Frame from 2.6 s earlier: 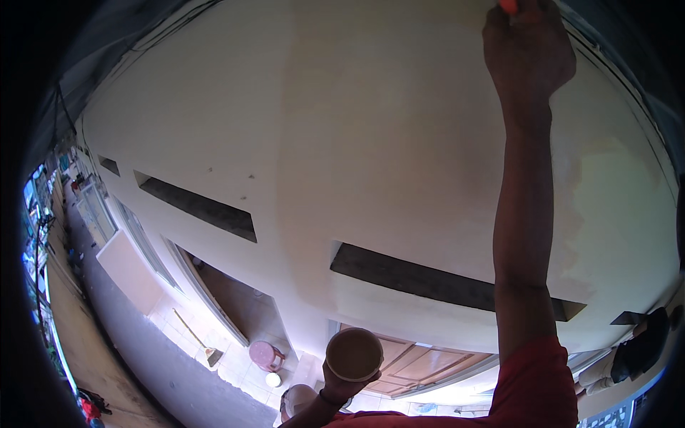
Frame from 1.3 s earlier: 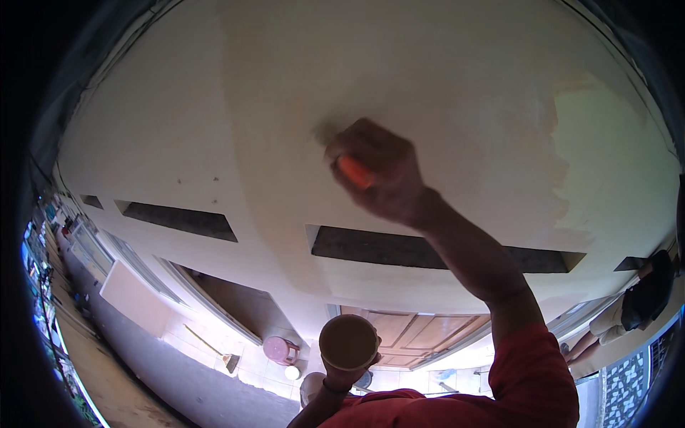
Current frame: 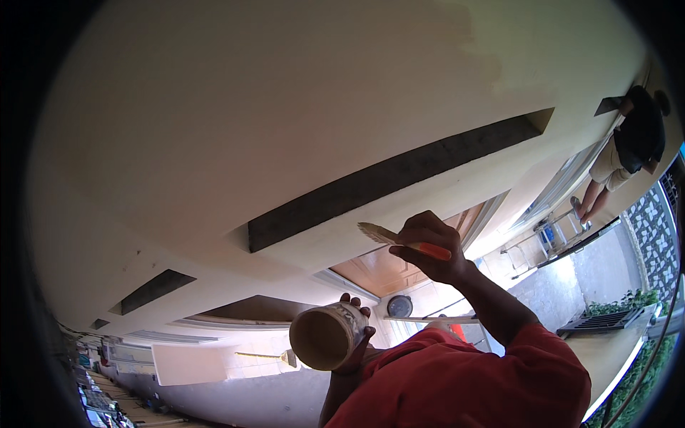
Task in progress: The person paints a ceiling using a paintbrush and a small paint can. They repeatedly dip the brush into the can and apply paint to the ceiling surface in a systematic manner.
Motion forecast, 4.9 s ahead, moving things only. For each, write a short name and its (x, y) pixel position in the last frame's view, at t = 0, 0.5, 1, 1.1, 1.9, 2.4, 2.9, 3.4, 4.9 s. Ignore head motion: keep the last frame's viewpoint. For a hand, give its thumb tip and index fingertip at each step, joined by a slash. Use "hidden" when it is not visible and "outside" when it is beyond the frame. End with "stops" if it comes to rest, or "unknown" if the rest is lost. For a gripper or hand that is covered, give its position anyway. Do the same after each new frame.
small white paint can: (327, 336) (355, 336) (362, 331) (365, 330) (400, 306) (413, 298) (416, 305) (430, 304) (488, 290)
paintbrush with orange handle: (400, 241) (467, 293) (458, 303) (460, 304) (462, 314) (466, 310) (468, 307) (476, 284) (512, 263)
left hand: (321, 319)/(346, 295) (355, 306)/(382, 294) (365, 305)/(399, 294) (368, 304)/(400, 294) (397, 288)/(421, 286) (403, 280)/(433, 282) (406, 282)/(440, 283) (417, 279)/(446, 276) (429, 213)/(415, 192)
right hand: (394, 254)/(398, 241) (461, 292)/(457, 295) (453, 313)/(456, 315) (456, 312)/(462, 319) (466, 315)/(471, 315) (470, 312)/(473, 314) (470, 310)/(474, 312) (464, 284)/(452, 280) (508, 275)/(481, 263)

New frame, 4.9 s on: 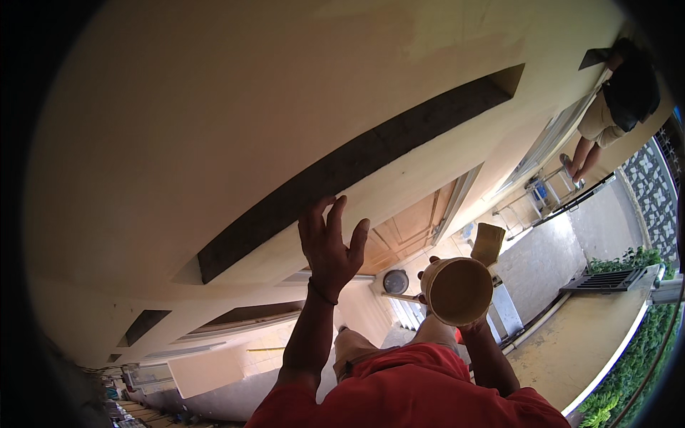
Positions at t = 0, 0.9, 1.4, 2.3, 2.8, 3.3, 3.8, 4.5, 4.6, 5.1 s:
small white paint can: (457, 290) (446, 276) (455, 286) (487, 296) (541, 287) (539, 281) (535, 287) (511, 322) (504, 328) (486, 345)
paintbrush with orange handle: (484, 257) (479, 259) (492, 265) (524, 276) (564, 257) (560, 248) (558, 254) (494, 346) (486, 352) (468, 367)
left hand: (364, 222)/(343, 200) (330, 172)/(300, 159) (318, 165)/(292, 157) (311, 155)/(295, 152) (293, 160)/(278, 155) (293, 161)/(278, 157) (300, 160)/(282, 151) (337, 157)/(322, 141) (329, 152)/(312, 141) (333, 153)/(323, 138)
right hand: (478, 272)/(447, 258) (466, 269)/(451, 258) (478, 276)/(465, 265) (508, 292)/(497, 275) (560, 279)/(539, 255) (555, 267)/(526, 251) (551, 275)/(532, 256) (530, 326)/(516, 298) (521, 333)/(509, 305) (504, 349)/(493, 320)

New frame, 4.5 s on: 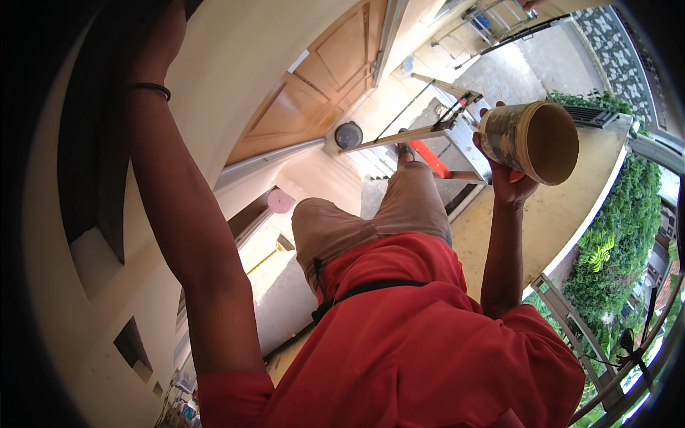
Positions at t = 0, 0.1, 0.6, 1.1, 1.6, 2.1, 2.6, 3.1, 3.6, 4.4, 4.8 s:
small white paint can: (529, 141) (522, 150) (506, 175) (511, 153) (536, 123) (542, 101) (549, 107) (556, 100) (557, 105) (557, 81) (573, 87)
paintbrush with orange handle: (516, 175) (508, 184) (492, 209) (540, 117) (553, 90) (557, 71) (567, 78) (571, 71) (574, 76) (577, 55) (593, 65)
left hand: outside outside outside outside (137, 28)/(119, 35) (119, 52)/(108, 62) (120, 61)/(110, 69) (126, 64)/(113, 73) (128, 64)/(112, 83) (142, 43)/(130, 59) (149, 36)/(130, 56)
right hand: (555, 146)/(527, 108) (547, 155)/(519, 117) (532, 178)/(506, 139) (535, 154)/(507, 121) (548, 110)/(514, 88) (557, 91)/(529, 67) (567, 99)/(542, 72) (572, 92)/(542, 65) (571, 94)/(539, 70) (576, 77)/(545, 47) (591, 84)/(561, 53)

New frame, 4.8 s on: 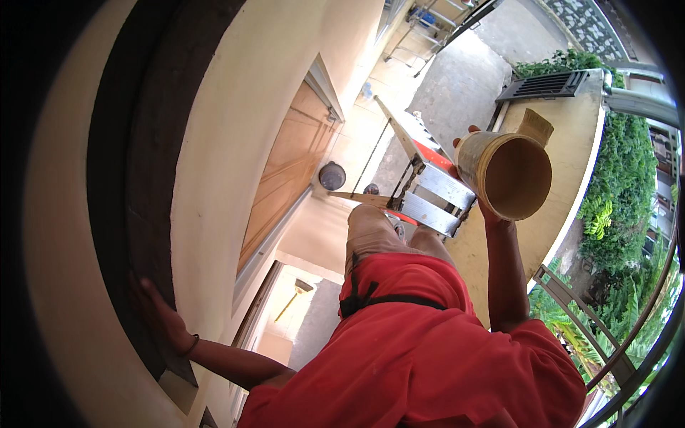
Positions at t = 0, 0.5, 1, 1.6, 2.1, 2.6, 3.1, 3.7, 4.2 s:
small white paint can: (504, 174) (504, 175) (516, 178) (474, 129) (465, 120) (481, 143) (452, 166) (421, 163) (403, 162)
paintbrush with orange handle: (533, 131) (538, 134) (555, 132) (509, 86) (487, 70) (514, 106) (485, 115) (443, 107) (424, 99)
left hand: (142, 279)/(130, 272) (144, 275)/(130, 268) (144, 265)/(132, 259) (144, 270)/(131, 262) (142, 288)/(133, 284) (146, 260)/(128, 258) (142, 263)/(126, 262) (328, 256)/(341, 261) (405, 246)/(335, 171)
right hand: (528, 161)/(491, 128) (534, 165)/(499, 132) (542, 183)/(512, 151) (496, 118)/(467, 103) (474, 83)/(440, 73) (507, 133)/(466, 118) (491, 143)/(437, 133) (448, 133)/(401, 133) (429, 142)/(389, 141)

